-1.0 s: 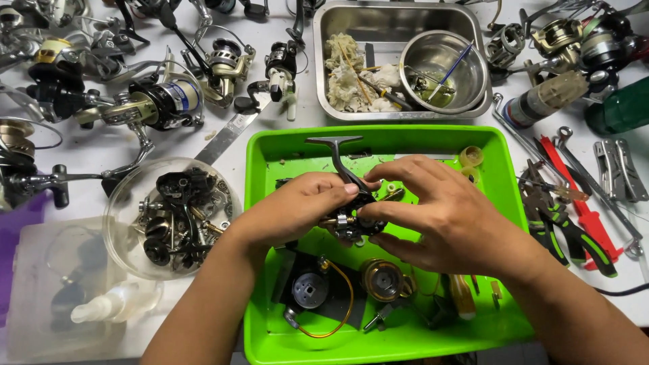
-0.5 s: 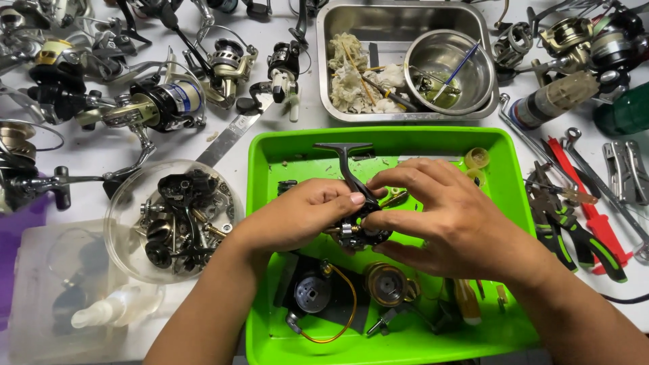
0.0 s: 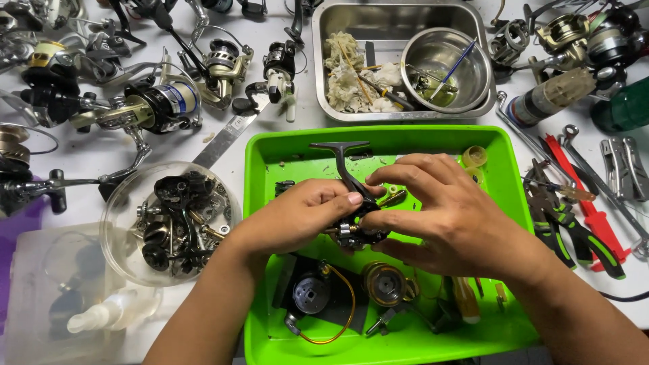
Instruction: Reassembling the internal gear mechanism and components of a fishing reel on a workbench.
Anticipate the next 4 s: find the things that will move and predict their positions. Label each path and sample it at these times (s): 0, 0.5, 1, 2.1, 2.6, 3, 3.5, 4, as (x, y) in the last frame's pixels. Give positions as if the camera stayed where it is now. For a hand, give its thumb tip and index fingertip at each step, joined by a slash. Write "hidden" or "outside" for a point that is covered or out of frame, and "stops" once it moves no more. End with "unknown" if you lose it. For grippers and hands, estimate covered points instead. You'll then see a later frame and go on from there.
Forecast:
black fishing reel body: (358, 215) (362, 211) (342, 170) (343, 172) (350, 181) (355, 191) (355, 188) (359, 195)
yellow-handled screwdriver with orange shaft: (463, 290) (463, 290) (455, 263) (433, 221) (431, 220) (433, 225) (433, 221) (436, 227)
left hand: (362, 198)/(343, 220) (360, 190)/(381, 196) (340, 161)/(357, 144) (368, 199)/(370, 142) (369, 201)/(377, 149) (370, 207)/(379, 154) (372, 212)/(380, 157) (376, 215)/(384, 157)
right hand: (374, 239)/(367, 223) (381, 247)/(378, 215) (444, 289)/(454, 250) (435, 241)/(419, 203) (436, 240)/(416, 203) (431, 240)/(418, 205) (420, 240)/(416, 210) (428, 241)/(415, 211)

